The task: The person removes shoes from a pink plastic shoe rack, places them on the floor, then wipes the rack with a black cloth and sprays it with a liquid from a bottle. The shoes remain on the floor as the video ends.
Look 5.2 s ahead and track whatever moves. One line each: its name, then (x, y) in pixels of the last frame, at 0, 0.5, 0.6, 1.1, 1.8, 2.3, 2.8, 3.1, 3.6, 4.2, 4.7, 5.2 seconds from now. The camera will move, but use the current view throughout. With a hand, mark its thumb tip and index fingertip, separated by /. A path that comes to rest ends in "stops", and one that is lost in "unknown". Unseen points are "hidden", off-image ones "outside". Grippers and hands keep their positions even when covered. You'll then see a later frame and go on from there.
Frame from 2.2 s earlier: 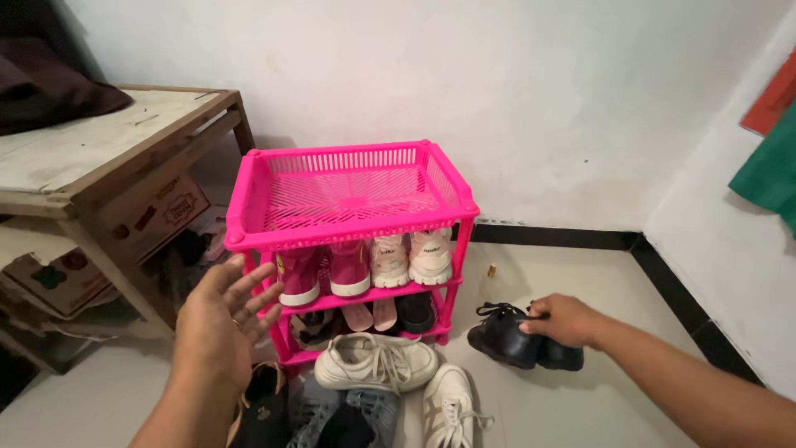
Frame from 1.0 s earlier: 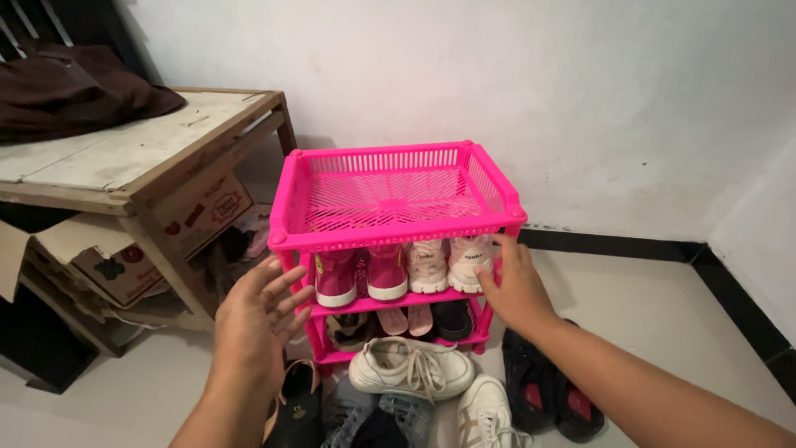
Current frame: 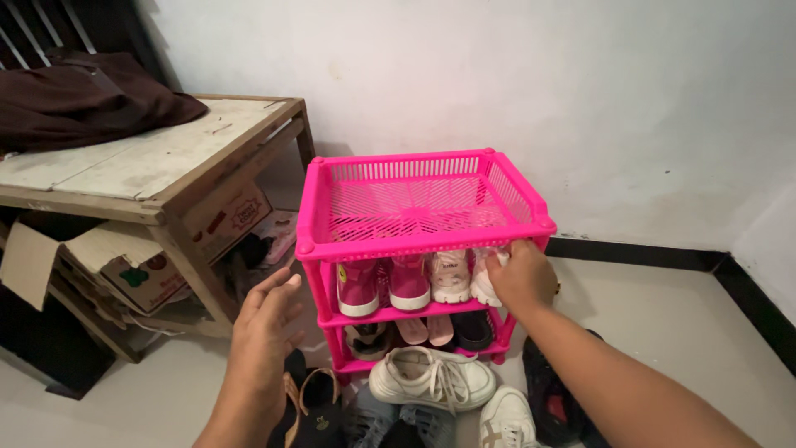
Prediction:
chunky white sneaker: (489, 276) (495, 286) (493, 290) (490, 291) (491, 295) (486, 303) (492, 312) (505, 330) (573, 330) (667, 355) (573, 367) (537, 378)
left hand: (291, 277)/(288, 274) (299, 272)/(304, 264) (307, 267)/(309, 259) (311, 270)/(310, 260) (309, 272)/(310, 265) (313, 272)/(312, 265) (317, 273)/(317, 266) (322, 274)/(324, 264) (350, 273)/(355, 269) (395, 273)/(396, 272) (402, 273)/(399, 273) (376, 269)/(378, 268)
right hand: (491, 253)/(507, 249) (496, 277)/(510, 262) (491, 289)/(502, 271) (498, 308)/(505, 291) (496, 340)/(504, 325) (479, 319)/(497, 301) (492, 360)/(506, 343) (516, 373)/(522, 343) (613, 334)/(608, 328) (677, 359)/(684, 348) (579, 372)/(589, 350) (529, 400)/(532, 393)

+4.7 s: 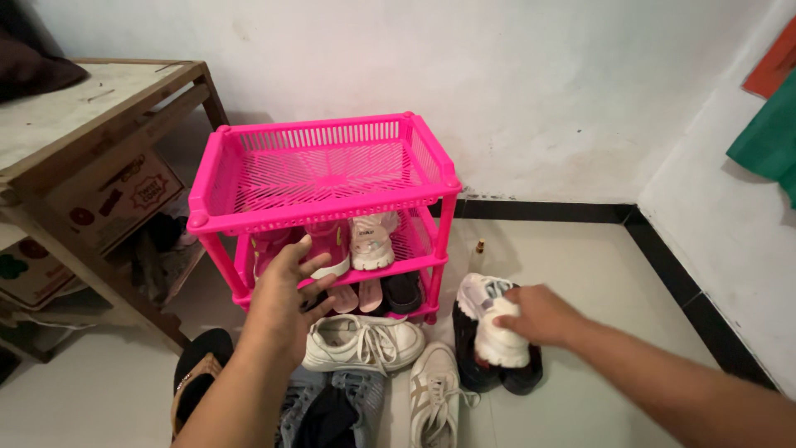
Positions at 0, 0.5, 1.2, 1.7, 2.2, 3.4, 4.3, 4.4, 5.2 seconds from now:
chunky white sneaker: (493, 320) (461, 335) (436, 355) stops
chunky white sneaker: (372, 241) (372, 241) (372, 241) (374, 246) (369, 244) (382, 259) (397, 299) (404, 299) (562, 299)
left hand: (302, 242)/(309, 243) (274, 240)/(285, 240) (217, 243)/(242, 243) (194, 236)/(208, 229) (197, 231)/(218, 234) (174, 235)/(204, 229) (177, 246)/(210, 236) (177, 242)/(209, 236) (212, 234)/(241, 233)
right hand: (496, 324)/(507, 303) (454, 355)/(457, 349) (367, 251)/(382, 221) (371, 242)/(381, 220) (366, 245)/(391, 213) (392, 279)/(425, 231) (433, 314)/(445, 293) (442, 292)/(446, 279) (560, 279)/(583, 283)

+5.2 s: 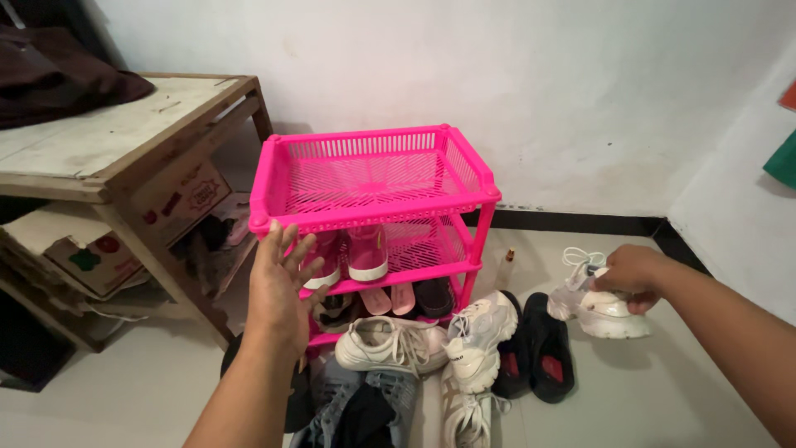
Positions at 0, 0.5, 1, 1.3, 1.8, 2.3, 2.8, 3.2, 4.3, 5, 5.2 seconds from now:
chunky white sneaker: (595, 302) (538, 338) (527, 335) stops
pink high-top sneaker: (367, 253) (367, 253) (367, 253) (365, 253) (370, 253) (367, 260) (371, 268) (398, 272) (686, 332) (599, 337) (599, 337)
left hand: (274, 227)/(293, 228) (285, 226)/(304, 229) (274, 230)/(293, 232) (256, 234)/(279, 234) (219, 242)/(247, 241) (206, 242)/(238, 238) (215, 241)/(248, 239) (215, 239)/(252, 235) (333, 233)/(354, 235) (317, 238)/(341, 240) (304, 241)/(331, 243)
right hand: (591, 284)/(615, 289) (544, 328)/(555, 332) (420, 290)/(422, 272) (353, 277)/(360, 240) (365, 257)/(373, 232) (403, 264)/(407, 233) (385, 270)/(390, 235) (413, 254)/(416, 235) (666, 269)/(680, 286) (587, 295)/(588, 299) (537, 280)/(536, 283)

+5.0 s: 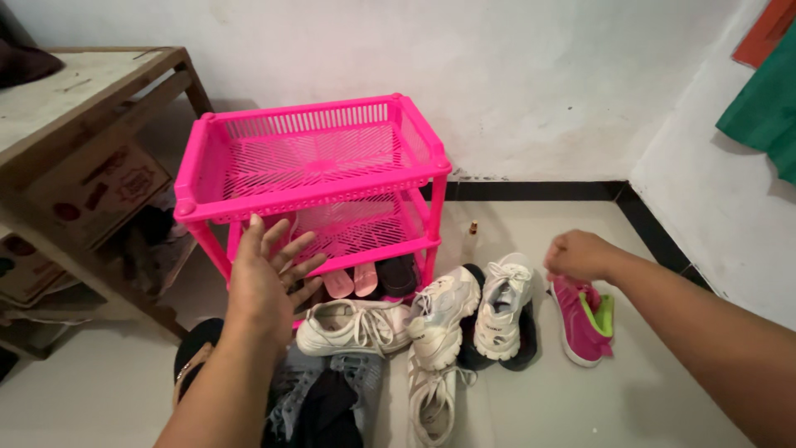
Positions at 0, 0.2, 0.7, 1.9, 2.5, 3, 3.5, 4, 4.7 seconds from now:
pink high-top sneaker: (279, 236) (279, 236) (279, 236) (291, 248) (286, 252) (295, 260) (327, 279) (444, 277) (571, 251)
left hand: (254, 220)/(287, 221) (240, 224)/(277, 224) (168, 244)/(210, 241) (140, 258)/(183, 255) (163, 250)/(197, 253) (119, 270)/(87, 296) (116, 272)/(101, 284) (124, 266)/(115, 275) (217, 244)/(241, 254)
right hand: (551, 265)/(552, 268) (502, 252)/(500, 256) (361, 270)/(358, 260) (297, 288)/(304, 241) (301, 255)/(308, 216) (304, 258)/(316, 241) (337, 270)/(348, 268) (457, 254)/(462, 252) (576, 235)/(592, 233)

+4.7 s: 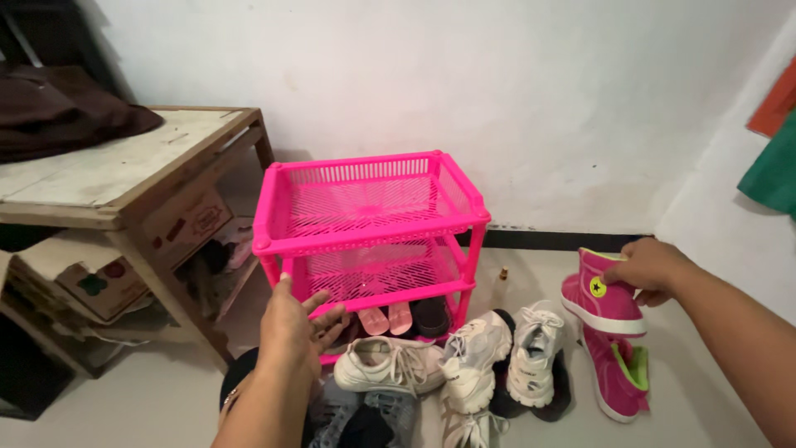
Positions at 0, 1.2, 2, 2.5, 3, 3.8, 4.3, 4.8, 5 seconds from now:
pink high-top sneaker: (602, 295) (579, 342) stops
cream low-top lace-up sneaker: (389, 366) (389, 366) (384, 370) (387, 418) (392, 410) stops
left hand: (283, 276)/(297, 286) (283, 275)/(292, 282) (276, 276)/(287, 283) (274, 277)/(285, 283) (262, 273)/(269, 273) (235, 279)/(244, 286) (232, 278)/(243, 285) (235, 282)/(243, 290) (232, 284)/(240, 291)
right hand: (606, 280)/(622, 279) (472, 326)/(470, 327) (383, 408)/(371, 382) (380, 400)/(373, 403) (382, 359)/(379, 322) (376, 349)/(378, 317) (378, 348)/(386, 312) (374, 346)/(394, 301) (374, 345)/(395, 299)

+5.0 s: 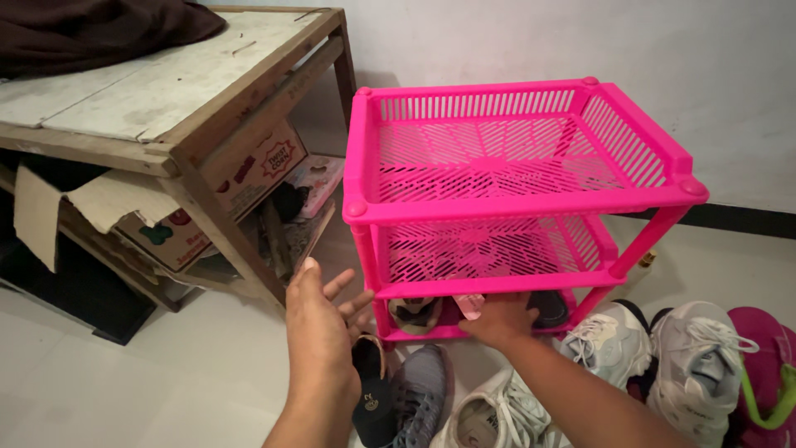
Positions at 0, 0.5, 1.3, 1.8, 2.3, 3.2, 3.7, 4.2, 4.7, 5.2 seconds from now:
pair of pink and black sandals: (480, 306) (478, 313) (477, 312) (476, 310) (474, 308) (383, 391) (288, 388) (246, 396) (310, 376) (326, 358)
left hand: (307, 259)/(315, 262) (303, 262)/(309, 265) (295, 266)/(306, 271) (290, 267)/(303, 274) (245, 278)/(273, 276) (305, 317)/(315, 331) (308, 357)/(313, 371) (269, 383)/(285, 412) (272, 376)/(266, 376) (243, 372)/(228, 371)
right hand: (460, 328)/(489, 274) (472, 342)/(478, 297) (449, 337)/(482, 293) (450, 333)/(489, 300) (450, 312)/(469, 324) (407, 359)/(382, 399) (312, 401)/(293, 421) outside (297, 405)/(293, 413) (297, 386)/(333, 355)

